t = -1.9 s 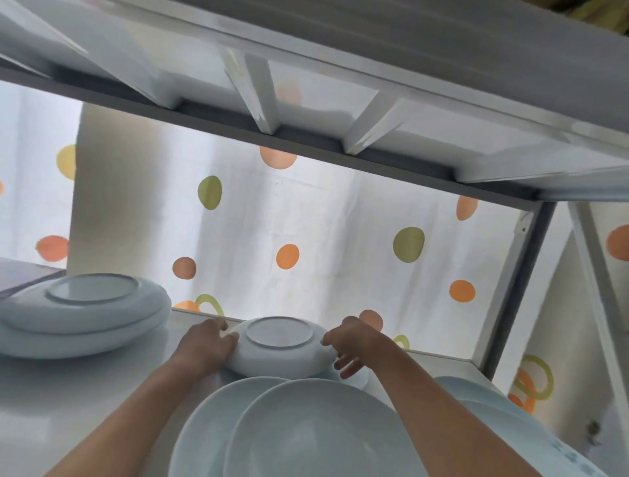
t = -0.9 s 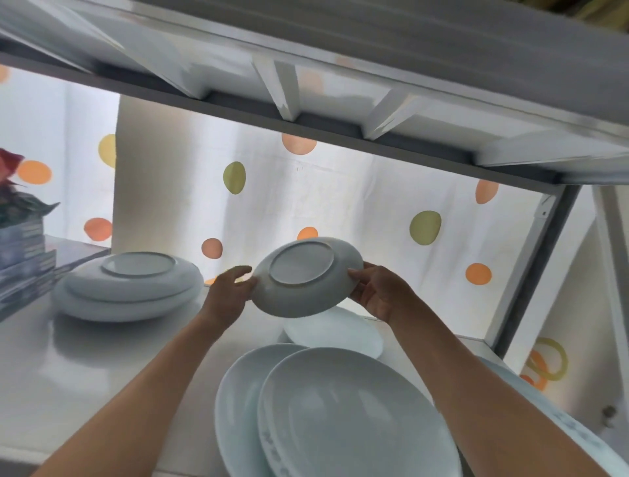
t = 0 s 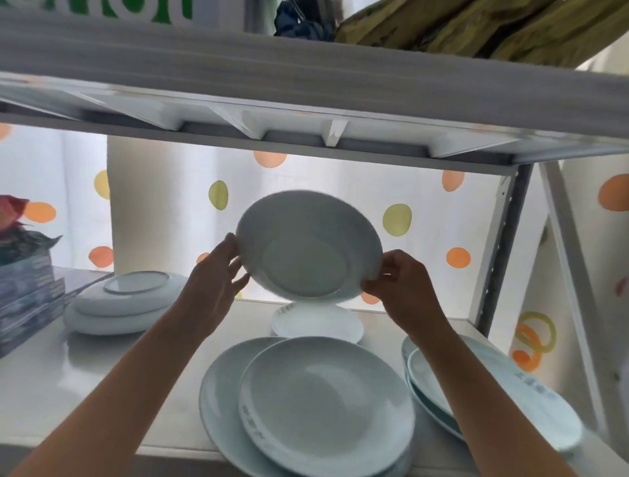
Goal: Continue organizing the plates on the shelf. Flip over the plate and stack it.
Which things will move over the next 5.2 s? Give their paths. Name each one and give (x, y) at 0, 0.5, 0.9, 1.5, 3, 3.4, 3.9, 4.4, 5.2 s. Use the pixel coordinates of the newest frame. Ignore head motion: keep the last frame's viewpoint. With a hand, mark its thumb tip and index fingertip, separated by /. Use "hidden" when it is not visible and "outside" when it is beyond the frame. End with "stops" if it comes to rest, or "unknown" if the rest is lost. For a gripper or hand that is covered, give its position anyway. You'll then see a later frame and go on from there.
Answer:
large pale blue plate: (309, 246) (309, 300) (301, 344) (284, 387) (299, 396) stops
small pale blue plate: (317, 324) (317, 324) (317, 324) (317, 324) (317, 324) (315, 300) (337, 258) (389, 308) (423, 306)
left hand: (236, 236)/(253, 239) (250, 259)/(263, 256) (234, 317)/(257, 297) (216, 353)/(252, 338) (268, 304)/(270, 309) (263, 278)/(269, 287) (276, 243)/(284, 245) (311, 271)/(326, 280) (332, 313)/(374, 285)
right hand: (366, 285)/(372, 272) (396, 316)/(381, 299) (371, 364)/(364, 363) (381, 414)/(348, 407) (365, 325)/(367, 337) (357, 309)/(356, 309) (394, 266)/(392, 271) (469, 310)/(460, 293) (487, 282)/(497, 289)

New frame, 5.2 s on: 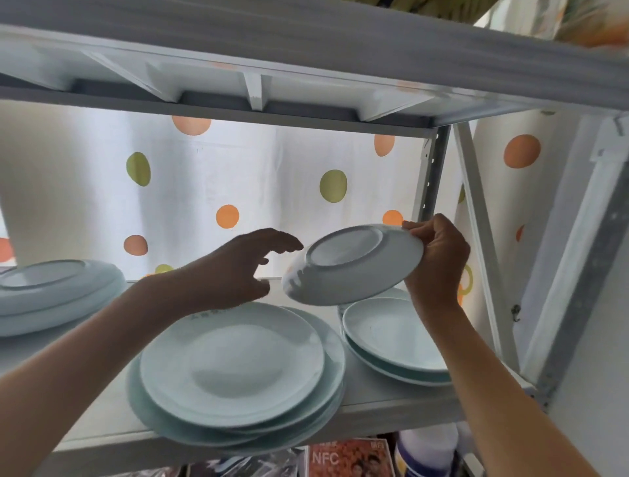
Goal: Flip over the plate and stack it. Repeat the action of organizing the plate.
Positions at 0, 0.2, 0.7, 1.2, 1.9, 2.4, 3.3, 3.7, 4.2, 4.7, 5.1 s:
small pale blue plate: (353, 265) (370, 257) (388, 272) (384, 309) (381, 298) stops
medium pale blue plate: (41, 285) (41, 285) (41, 285) (41, 285) (41, 285) (41, 285) (32, 286) (19, 275) (19, 238) (0, 273) (8, 272)
left hand: (263, 280)/(301, 249) (311, 287)/(318, 254) (338, 250)/(329, 261) (340, 290)/(332, 296) (341, 264)/(322, 274) (93, 232)/(103, 241) (1, 280)/outside outside outside outside outside
right hand: (404, 236)/(412, 241) (420, 234)/(431, 242) (451, 277)/(447, 260) (446, 308)/(442, 310) (407, 280)/(409, 287) (144, 247)/(148, 256) (37, 285)/(85, 275) (38, 279)/(76, 262) (55, 278)/(93, 232) (79, 241)/(72, 246) (67, 270)/(94, 238)

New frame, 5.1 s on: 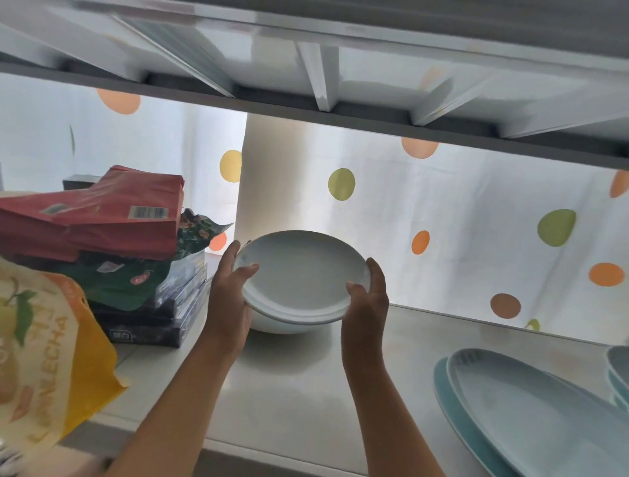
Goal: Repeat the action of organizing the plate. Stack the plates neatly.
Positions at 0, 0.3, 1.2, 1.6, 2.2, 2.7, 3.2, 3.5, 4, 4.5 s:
medium pale blue plate: (302, 277) (319, 272) (616, 370) outside outside outside stops
large pale blue plate: (285, 327) (285, 327) (285, 327) (285, 327) (285, 327) (285, 327) (285, 327) (285, 327) (287, 298) (281, 287)
left hand: (260, 269)/(246, 234) (270, 266)/(266, 233) (528, 326)/(519, 311) (618, 359)/(602, 347) outside outside (563, 289)/(573, 286) (340, 266)/(348, 259) (255, 281)/(221, 274) (246, 273)/(219, 266)
right hand: (350, 285)/(365, 257) (365, 284)/(392, 250) outside outside outside outside outside (427, 271)/(408, 275) (321, 296)/(333, 304) (311, 287)/(326, 288)

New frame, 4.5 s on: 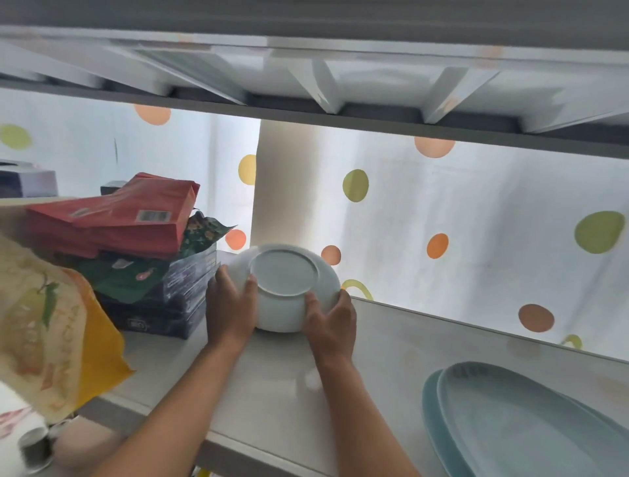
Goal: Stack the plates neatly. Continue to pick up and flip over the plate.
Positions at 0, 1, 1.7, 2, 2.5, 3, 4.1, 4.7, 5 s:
large pale blue plate: (282, 287) (298, 263) (312, 265) (422, 265) (610, 404) (567, 435) (574, 449) stops
left hand: (249, 273)/(226, 265) (235, 261)/(237, 247) (246, 243)/(248, 214) (338, 254)/(348, 227) (545, 388)/(520, 340) (491, 402)/(499, 364) (437, 300)/(455, 306) (260, 285)/(265, 283) (268, 286)/(230, 287)
right hand: (309, 288)/(328, 291) (370, 275)/(351, 263) (387, 285)/(403, 259) (537, 292)/(551, 288) outside outside (548, 361)/(502, 306) (326, 302)/(333, 307) (314, 301)/(328, 314)

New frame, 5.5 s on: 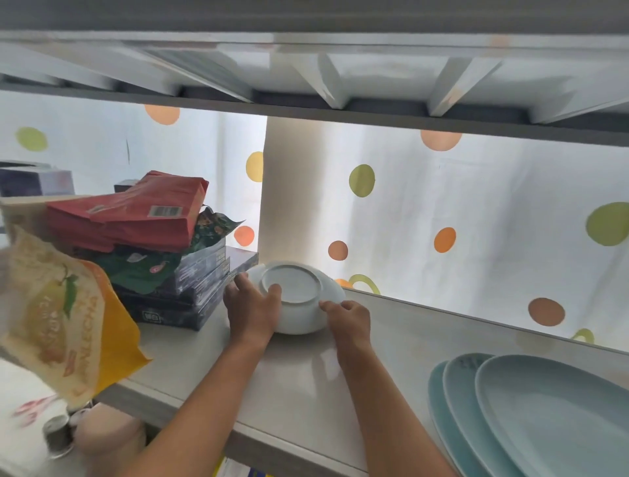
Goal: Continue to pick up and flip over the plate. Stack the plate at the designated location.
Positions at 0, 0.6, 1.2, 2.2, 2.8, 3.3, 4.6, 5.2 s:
small pale blue plate: (292, 296) (315, 238) (315, 273) outside outside outside outside outside
left hand: (270, 286)/(244, 279) (256, 254)/(261, 230) (251, 260)/(264, 244) (499, 275)/(485, 263) outside outside (267, 284)/(265, 277) (272, 292)/(236, 288)
right hand: (321, 304)/(332, 315) (365, 270)/(375, 254) (354, 296)/(372, 263) outside outside outside (330, 298)/(318, 291) (315, 311)/(339, 301)

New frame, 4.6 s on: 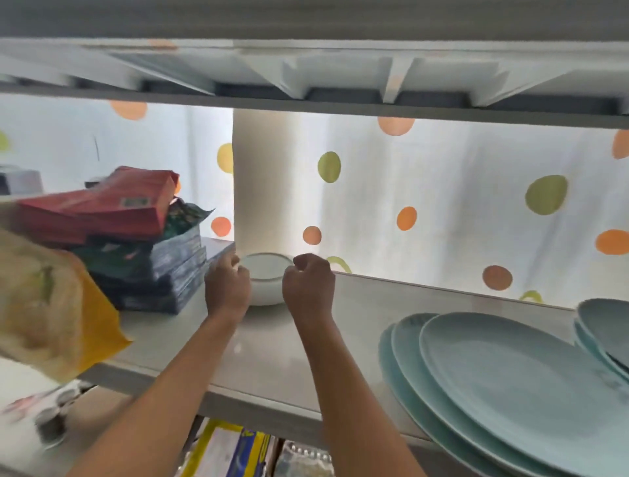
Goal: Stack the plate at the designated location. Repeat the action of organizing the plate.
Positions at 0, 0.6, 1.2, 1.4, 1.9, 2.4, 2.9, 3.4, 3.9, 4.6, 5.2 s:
large pale blue plate: (265, 277) (267, 284) (296, 237) (318, 218) (391, 210) (445, 232) (445, 262) (452, 271) (467, 314) (462, 353) (478, 366)
left hand: (239, 267)/(238, 261) (246, 275)/(213, 274) (272, 242)/(233, 223) (292, 225)/(237, 198) (355, 227)/(337, 209) (364, 208)/(387, 218) (387, 259)/(406, 226) (396, 266)/(410, 236) (413, 277)/(421, 252) (403, 302)/(384, 284) (294, 261)/(291, 261)
right hand: (296, 274)/(284, 269) (286, 289)/(309, 280) (314, 269)/(339, 243) (341, 234)/(380, 216) (487, 227)/(485, 214) (598, 241)/(552, 242) (565, 304)/(566, 289) (571, 306)/(602, 300) (584, 318)/(574, 336) (553, 352)/(559, 348) (326, 261)/(329, 252)

